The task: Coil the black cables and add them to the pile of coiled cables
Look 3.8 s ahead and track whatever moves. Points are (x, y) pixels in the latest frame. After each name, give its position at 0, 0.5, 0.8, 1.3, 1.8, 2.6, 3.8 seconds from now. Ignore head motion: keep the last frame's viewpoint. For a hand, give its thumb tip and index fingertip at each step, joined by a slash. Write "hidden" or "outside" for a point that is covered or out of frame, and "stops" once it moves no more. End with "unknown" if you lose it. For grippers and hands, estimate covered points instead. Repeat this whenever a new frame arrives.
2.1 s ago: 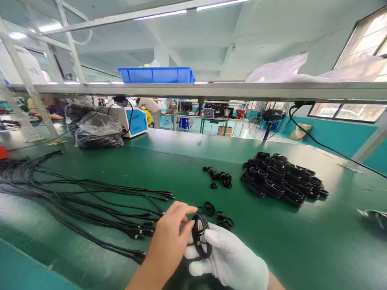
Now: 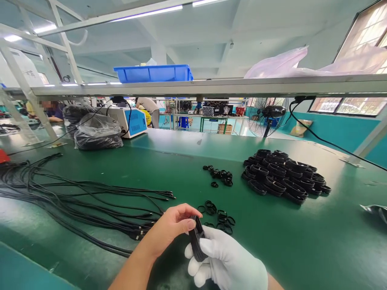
black cable: (198, 238) (201, 225) (202, 234) (207, 233) (204, 242) (203, 234) (236, 189)
left hand: (196, 222)/(200, 217) (198, 235)/(199, 238) (198, 244)/(192, 250) (201, 248)/(194, 257) (192, 230)/(203, 220) (191, 219)/(202, 221) (192, 205)/(193, 207)
right hand: (202, 240)/(190, 241) (200, 244)/(193, 225) (198, 266)/(193, 233) (203, 258)/(199, 229) (205, 263)/(192, 236) (201, 252)/(192, 227) (233, 197)/(233, 190)

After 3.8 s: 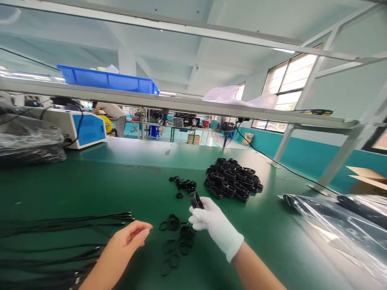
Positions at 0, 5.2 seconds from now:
left hand: (151, 228)/(153, 229) outside/(141, 280)
right hand: (193, 211)/(195, 203) outside

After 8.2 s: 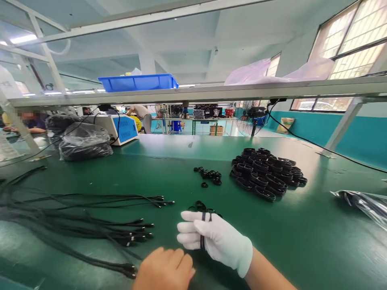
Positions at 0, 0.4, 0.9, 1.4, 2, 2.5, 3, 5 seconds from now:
black cable: (203, 230) (204, 247) (198, 251) (197, 246) (193, 255) (193, 264) (191, 267) (191, 268)
left hand: (184, 255)/(184, 265) (183, 234)/(186, 245) (183, 254)/(183, 259) (171, 239)/(177, 248) (185, 264)/(179, 253) (175, 234)/(186, 238) (191, 254)/(187, 249) (183, 252)/(198, 257)
right hand: (202, 225)/(193, 224) (205, 251)/(187, 242) (190, 249)/(178, 244) (199, 236)/(186, 229) (182, 248)/(177, 249) (182, 253)/(171, 268) (197, 279)/outside (193, 281)/(178, 231)

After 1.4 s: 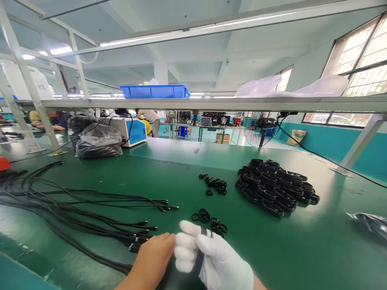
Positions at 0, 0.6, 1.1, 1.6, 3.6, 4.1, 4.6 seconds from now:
black cable: (200, 253) (195, 261) (195, 270) (194, 272) (194, 273) (192, 257) (192, 264)
left hand: (174, 243)/(179, 253) (187, 270)/(181, 258) (180, 237)/(189, 243) (194, 258)/(191, 254) (187, 256)/(201, 262) (187, 245)/(189, 239) (184, 253)/(190, 249)
right hand: (204, 242)/(191, 233) (186, 251)/(180, 253) (186, 257)/(174, 272) (200, 285)/outside (197, 285)/(182, 235) (179, 277)/(173, 270) (179, 287)/(172, 278)

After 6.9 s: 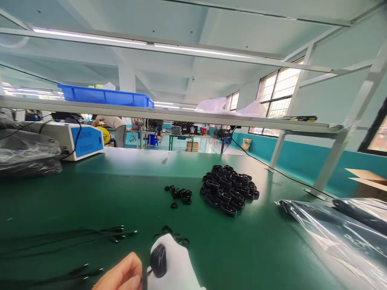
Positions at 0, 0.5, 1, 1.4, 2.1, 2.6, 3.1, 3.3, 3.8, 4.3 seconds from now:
black cable: (158, 261) (160, 273) (151, 281) (154, 273) (159, 277) (159, 274) (143, 278) (141, 272) (142, 276) (141, 285)
black elastic band: hidden (141, 280) (142, 277) (143, 274) outside hidden hidden hidden hidden hidden
right hand: (155, 277)/(154, 262) outside/(137, 263) outside/(144, 262) outside/(145, 275) outside/(151, 276) outside/(146, 267) (154, 256)/(130, 278) outside/(133, 265) outside/(135, 278) outside/(129, 285)

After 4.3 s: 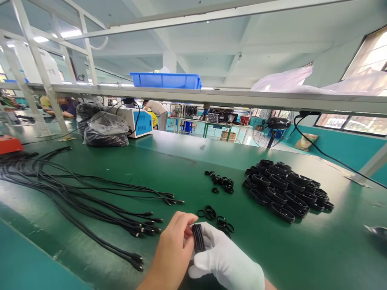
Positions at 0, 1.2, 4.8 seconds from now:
left hand: (188, 235)/(199, 225) (190, 240)/(195, 246) (142, 200)/(143, 200)
right hand: (195, 271)/(189, 236) (194, 261)/(190, 238) (201, 225)/(199, 219)

